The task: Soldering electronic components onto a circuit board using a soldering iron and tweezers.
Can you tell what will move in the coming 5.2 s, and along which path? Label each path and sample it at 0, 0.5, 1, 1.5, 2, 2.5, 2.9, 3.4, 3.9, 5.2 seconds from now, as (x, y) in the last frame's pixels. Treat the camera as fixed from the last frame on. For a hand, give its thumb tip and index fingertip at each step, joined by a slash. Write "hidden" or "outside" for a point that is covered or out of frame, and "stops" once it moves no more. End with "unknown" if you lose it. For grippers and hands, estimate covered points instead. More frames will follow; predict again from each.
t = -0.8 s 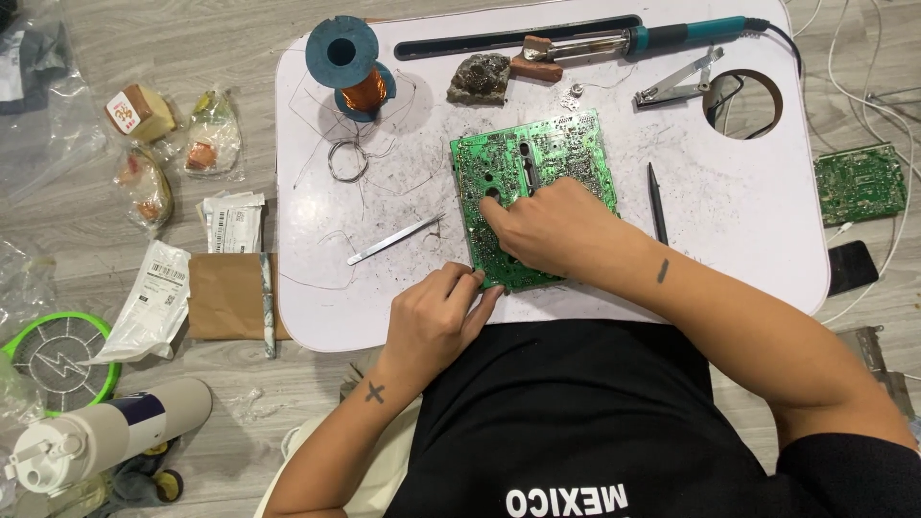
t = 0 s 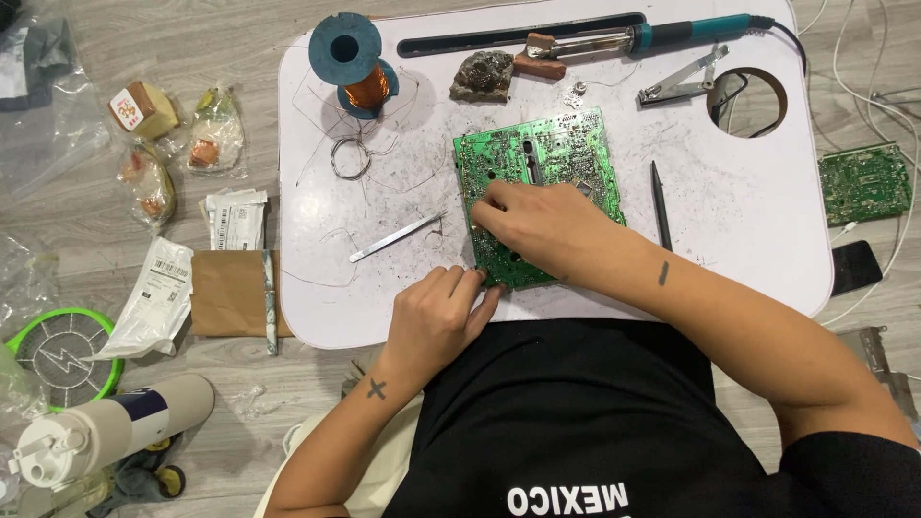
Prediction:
green circuit board: (540, 199) (536, 200) (540, 197) (544, 199) (557, 210) (562, 205) stops
silver tweezers: (397, 236) (397, 236) (397, 236) (397, 236) (397, 236) (415, 233) (425, 247) (483, 240) (510, 197) (484, 205)
left hand: (496, 284)/(478, 278) (495, 284)/(479, 280) (498, 285)/(479, 282) (496, 283)/(480, 281) (477, 279)/(471, 266) (409, 234)/(416, 211) (428, 249)/(419, 206) (467, 236)/(469, 217) (511, 277)/(465, 199) unknown
right hand: (512, 218)/(492, 214) (494, 236)/(475, 232) (498, 246)/(477, 237) (505, 211)/(477, 200) (502, 207)/(482, 194) (497, 199)/(498, 184) (495, 230)/(458, 225) (482, 244)/(482, 218) (497, 210)/(497, 206) (494, 223)/(502, 214)

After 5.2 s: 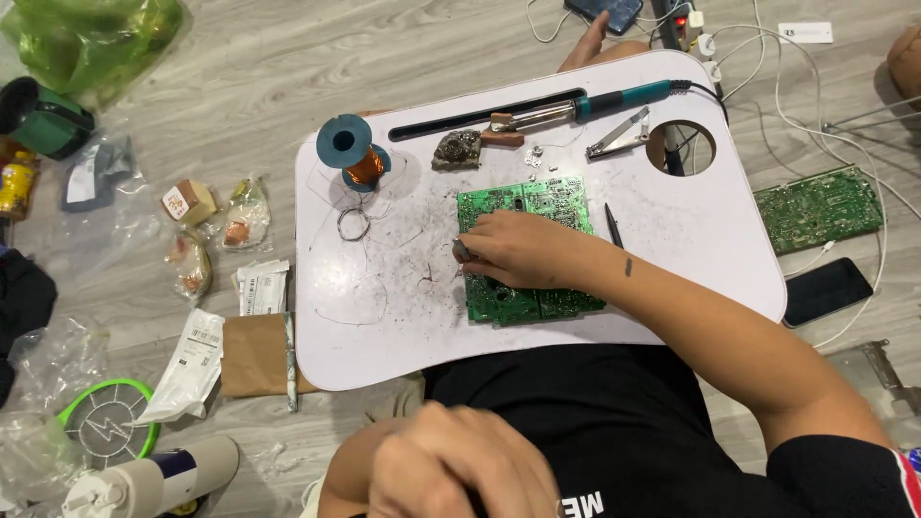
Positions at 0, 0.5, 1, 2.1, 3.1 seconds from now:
silver tweezers: (460, 252) (467, 258) (477, 255) (474, 241) (529, 260)
right hand: (470, 266)/(476, 258) (472, 270)/(479, 257) (478, 266)/(486, 254) (478, 259)/(481, 251) (552, 263)/(552, 249)

